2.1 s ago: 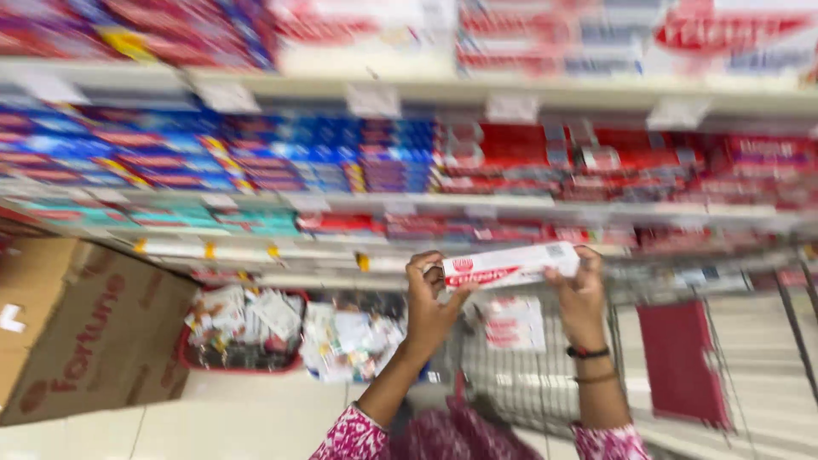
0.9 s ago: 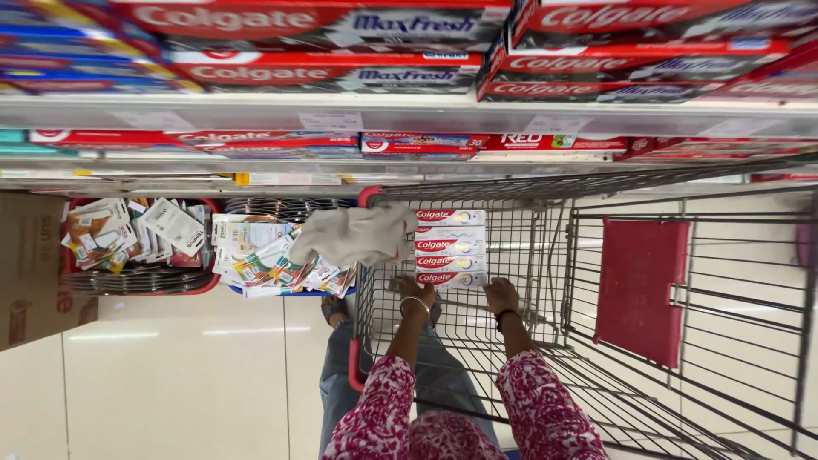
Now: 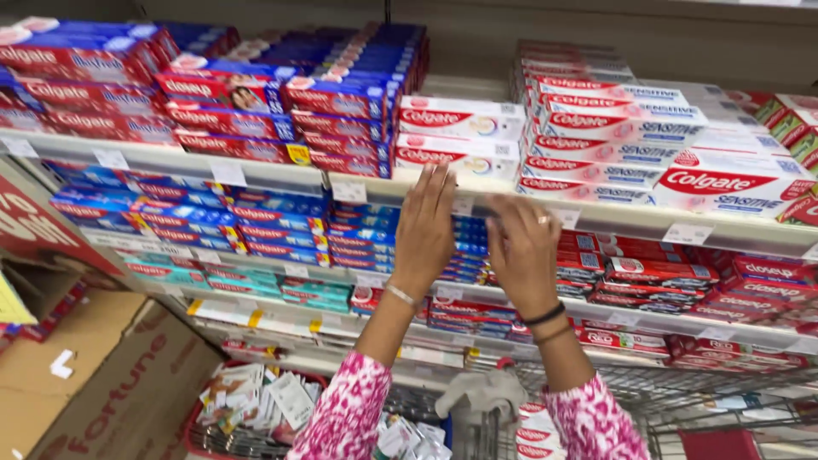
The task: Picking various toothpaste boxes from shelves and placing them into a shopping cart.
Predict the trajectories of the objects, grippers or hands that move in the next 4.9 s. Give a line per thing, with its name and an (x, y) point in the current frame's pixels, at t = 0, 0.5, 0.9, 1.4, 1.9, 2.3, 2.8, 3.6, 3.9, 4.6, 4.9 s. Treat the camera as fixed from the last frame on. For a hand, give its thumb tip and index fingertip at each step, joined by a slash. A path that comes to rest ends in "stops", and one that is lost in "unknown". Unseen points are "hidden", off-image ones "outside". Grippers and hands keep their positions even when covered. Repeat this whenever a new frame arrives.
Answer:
white Colgate Total toothpaste box: (456, 157) (461, 162) (454, 161) (543, 283) (560, 445) (536, 456) (538, 445) stops
white Colgate Total toothpaste box: (460, 119) (460, 119) (460, 119) (460, 119) (460, 119) (460, 119) (460, 119) (460, 119) (460, 119) (450, 119) (467, 138)
left hand: (445, 210)/(450, 175) (459, 186)/(460, 152) (456, 190)/(453, 159) (482, 276)/(457, 245) (537, 440)/(524, 423) (507, 453)/(499, 445) (528, 446)/(515, 431) (453, 232)/(439, 196) (450, 208)/(433, 167) (451, 212)/(430, 172) (452, 223)/(428, 177)
right hand: (486, 224)/(487, 199) (497, 190)/(496, 148) (497, 193)/(497, 157) (580, 300)/(618, 276) (592, 445)/(587, 447) outside (566, 455)/(571, 449) (481, 245)/(487, 223) (478, 143)/(474, 97) (470, 133)/(478, 97) (473, 161)/(504, 123)

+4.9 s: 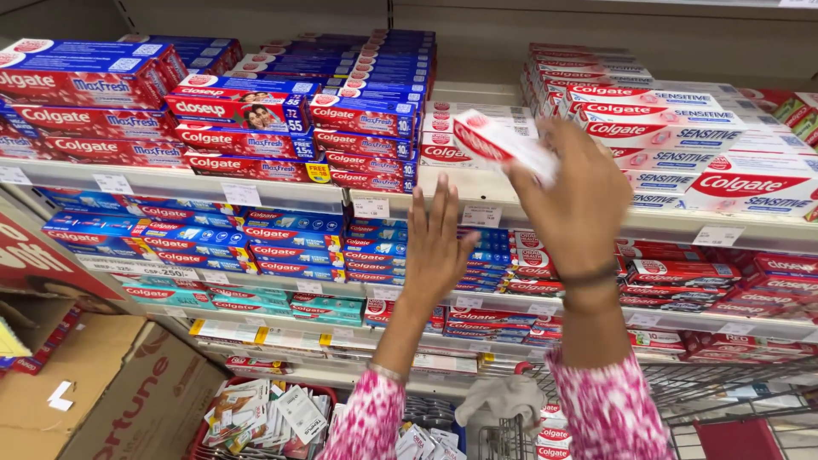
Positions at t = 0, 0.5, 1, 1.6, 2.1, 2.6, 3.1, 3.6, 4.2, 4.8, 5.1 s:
white Colgate Total toothpaste box: (502, 144) (549, 373) outside (555, 454) hidden hidden hidden hidden hidden (550, 444) (550, 444)
white Colgate Total toothpaste box: (454, 155) (454, 155) (454, 155) (454, 155) (454, 155) (454, 155) (459, 150) (478, 158) (553, 375) outside outside
left hand: (476, 229)/(450, 184) (522, 372)/(504, 352) (542, 452)/(528, 451) outside/(514, 440) (550, 394)/(549, 390) (467, 217)/(443, 176) (464, 216)/(439, 176) (467, 218)/(438, 177) (507, 360)/(500, 348) outside outside
right hand: (508, 167)/(541, 128) (577, 398)/(581, 359) outside outside (567, 395)/(558, 389) (510, 212)/(512, 191) (489, 155)/(493, 126) (488, 180)/(511, 143) (581, 400)/(579, 363) outside outside

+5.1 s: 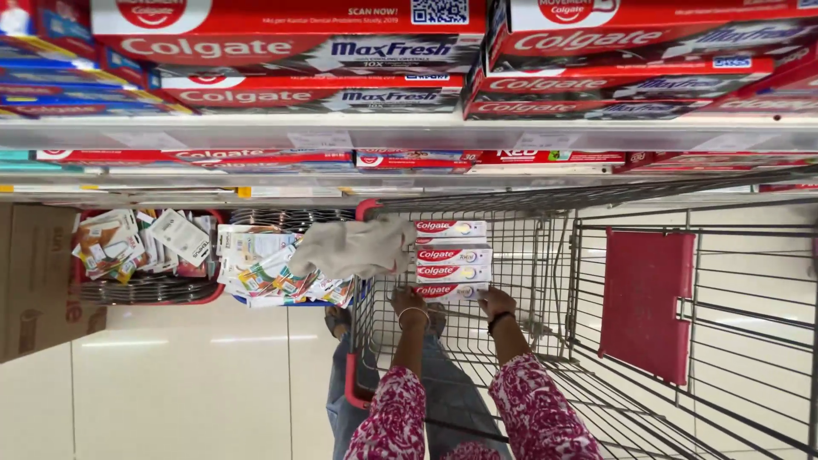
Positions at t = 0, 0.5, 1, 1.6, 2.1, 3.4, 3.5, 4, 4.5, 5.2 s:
white Colgate Total toothpaste box: (451, 291) (416, 360) stops
white Colgate Total toothpaste box: hidden hidden hidden outside hidden (445, 327) (444, 322) (445, 310) hidden hidden
left hand: (417, 292)/(416, 293) (438, 285)/(435, 283) (79, 405)/(89, 385) outside outside (415, 352)/(411, 345) (413, 333)/(408, 324) (425, 319)/(409, 306) (290, 329)/(302, 314) unknown
right hand: (482, 287)/(479, 289) (483, 280)/(485, 273) (298, 339)/(300, 299) unknown

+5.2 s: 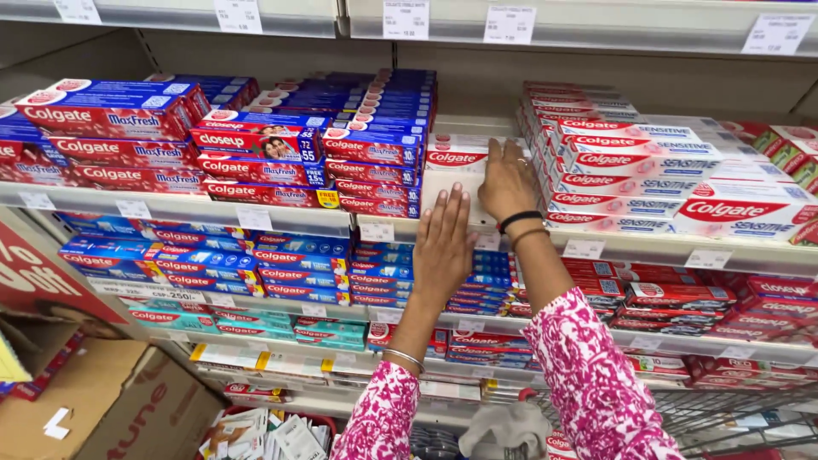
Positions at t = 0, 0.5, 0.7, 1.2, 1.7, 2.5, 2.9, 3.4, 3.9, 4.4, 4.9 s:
white Colgate Total toothpaste box: (463, 157) (460, 168) (481, 175) (592, 371) outside outside hidden hidden hidden hidden hidden
white Colgate Total toothpaste box: (467, 141) (467, 141) (467, 141) (467, 141) (467, 141) (467, 141) (467, 141) (467, 141) (452, 136) (455, 145) (540, 338)
left hand: (473, 232)/(464, 195) (472, 236)/(461, 199) (474, 233)/(463, 195) (535, 379)/(516, 343) outside outside/(546, 454) (546, 383)/(548, 378) (469, 224)/(454, 188) (473, 233)/(456, 195) (472, 229)/(453, 191) (486, 313)/(485, 292)
right hand: (491, 172)/(493, 137) (494, 185)/(502, 168) (492, 183)/(516, 167) (627, 382)/(650, 357) outside (602, 456)/(612, 449) (585, 383)/(587, 369) (480, 179)/(482, 159) (475, 145)/(480, 124) (467, 151)/(483, 137) (563, 347)/(568, 319)

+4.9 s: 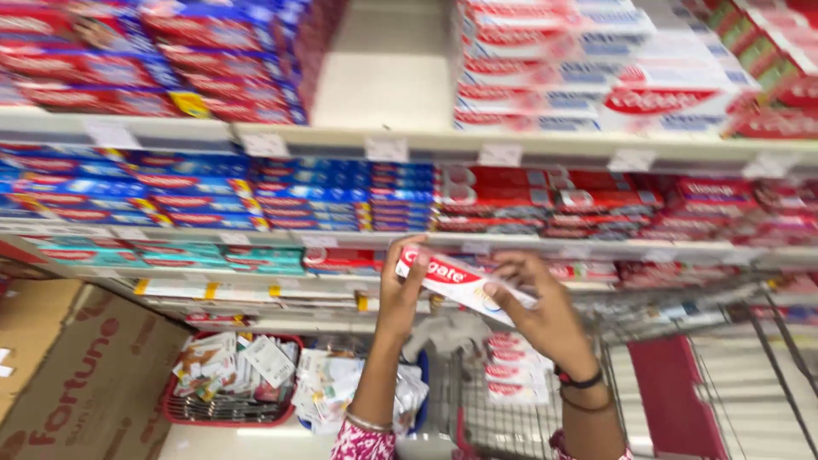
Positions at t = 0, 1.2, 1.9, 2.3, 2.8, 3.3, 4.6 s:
white Colgate Total toothpaste box: (465, 284) (510, 370) hidden hidden hidden hidden hidden
small red and blue MaxFresh toothpaste box: (220, 23) (220, 23) (220, 23) (220, 23) (220, 23) (235, 40) (448, 232)
small red and blue MaxFresh toothpaste box: (236, 73) (236, 73) (236, 73) (236, 73) (236, 73) (247, 69) (392, 273)
left hand: (411, 260)/(415, 234) (485, 376)/(479, 362) (476, 343)/(472, 326) (368, 271)/(368, 263) (261, 117)/(211, 78) (263, 105)/(198, 68) (392, 246)/(385, 237)
right hand: (490, 290)/(498, 261) (532, 383)/(543, 379) (496, 332)/(496, 322) (416, 251)/(414, 244) (298, 74)/(323, 11) (289, 72)/(308, 22) (480, 262)/(482, 248)

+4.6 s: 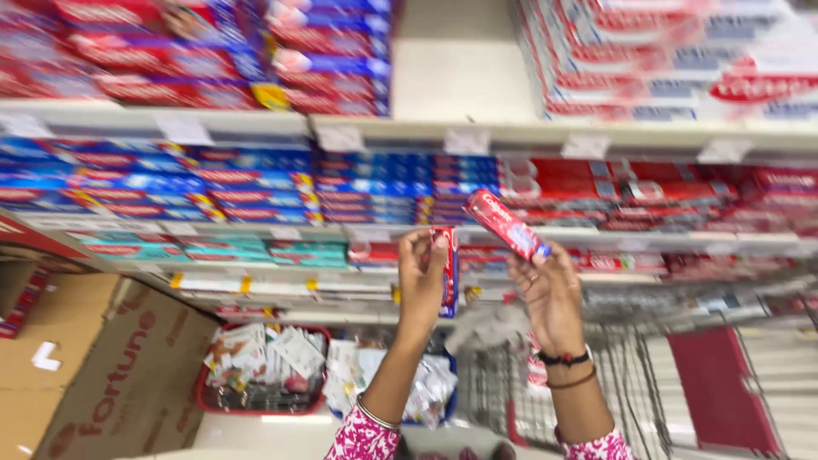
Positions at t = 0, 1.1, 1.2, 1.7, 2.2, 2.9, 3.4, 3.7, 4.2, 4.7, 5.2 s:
small red and blue MaxFresh toothpaste box: (507, 226) (537, 335) (537, 335) (545, 312) stops
small red and blue MaxFresh toothpaste box: (445, 271) (527, 329) (526, 333) (534, 309) stops
small red and blue MaxFresh toothpaste box: (330, 66) (330, 66) (330, 66) (330, 66) (330, 66) (329, 36) (345, 70) (440, 131) (493, 291) (561, 381) (559, 343)
small red and blue MaxFresh toothpaste box: (332, 89) (332, 89) (332, 89) (332, 89) (332, 89) (332, 54) (323, 90) (317, 114) (469, 267) (533, 354) (523, 333)
small red and blue MaxFresh toothpaste box: hidden hidden hidden hidden (321, 75) (348, 74) (309, 92) (282, 104) (313, 439) outside outside
left hand: (444, 242)/(434, 231) (522, 331)/(515, 329) (516, 335)/(513, 335) (496, 317)/(499, 310) (354, 216)/(350, 205) (336, 67)/(311, 9) (325, 85)/(319, 62) (359, 152)/(307, 116) (463, 276)/(451, 253) (539, 360)/(521, 350) (518, 346)/(514, 336)
right hand: (540, 258)/(541, 243) (538, 353)/(543, 335) (539, 353)/(542, 336) (552, 317)/(550, 299) (456, 178)/(453, 161) (355, 83)/(387, 41) (369, 86)/(387, 55) (486, 100)/(495, 78) (509, 265)/(507, 257) (561, 374)/(557, 371) (561, 343)/(563, 341)

